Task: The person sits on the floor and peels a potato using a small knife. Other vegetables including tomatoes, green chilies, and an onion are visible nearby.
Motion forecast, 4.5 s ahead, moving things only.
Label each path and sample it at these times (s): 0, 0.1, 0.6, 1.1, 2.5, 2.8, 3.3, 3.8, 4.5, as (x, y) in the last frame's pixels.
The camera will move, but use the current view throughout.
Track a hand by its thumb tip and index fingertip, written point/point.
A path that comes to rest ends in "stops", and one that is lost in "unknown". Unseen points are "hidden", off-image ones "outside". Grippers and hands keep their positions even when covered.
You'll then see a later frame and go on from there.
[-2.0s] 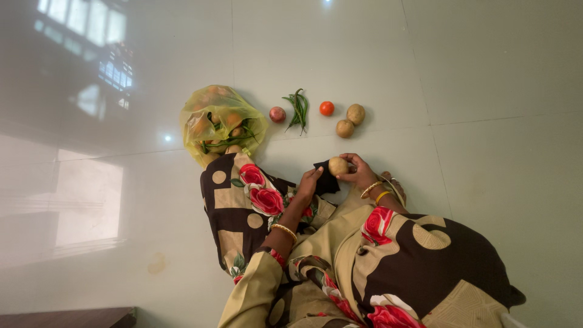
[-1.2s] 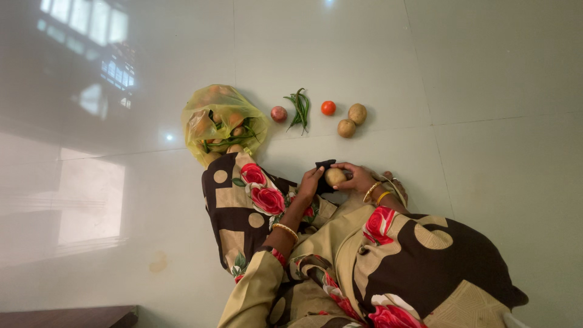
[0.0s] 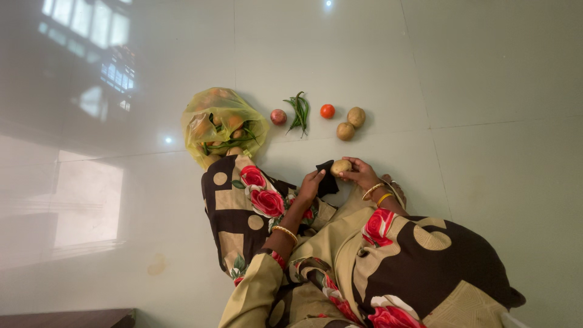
light brown potato: (341, 168) (340, 171) (340, 169) (338, 173) (335, 176) (340, 168) (335, 178) stops
right hand: (342, 173)/(341, 159) (341, 176)/(339, 162) (341, 174)/(341, 161) (340, 178)/(338, 164) (338, 185)/(334, 167) (341, 175)/(341, 158) (338, 186)/(334, 168) (337, 187)/(332, 171) (337, 181)/(334, 169)

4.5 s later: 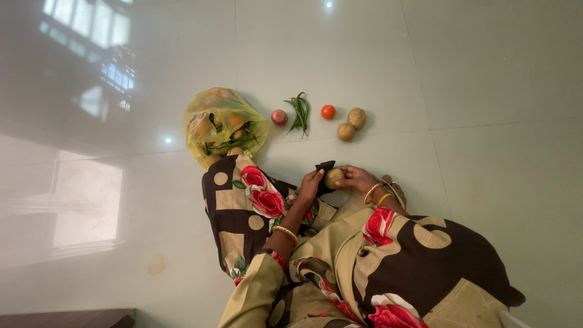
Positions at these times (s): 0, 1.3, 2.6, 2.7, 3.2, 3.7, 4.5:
light brown potato: (334, 178) (335, 177) (339, 169) (336, 175) (341, 166) (342, 167) (338, 172)
right hand: (337, 182)/(334, 169) (337, 183)/(336, 168) (340, 179)/(339, 161) (338, 184)/(335, 165) (344, 168)/(345, 159) (343, 170)/(344, 159) (339, 179)/(337, 164)

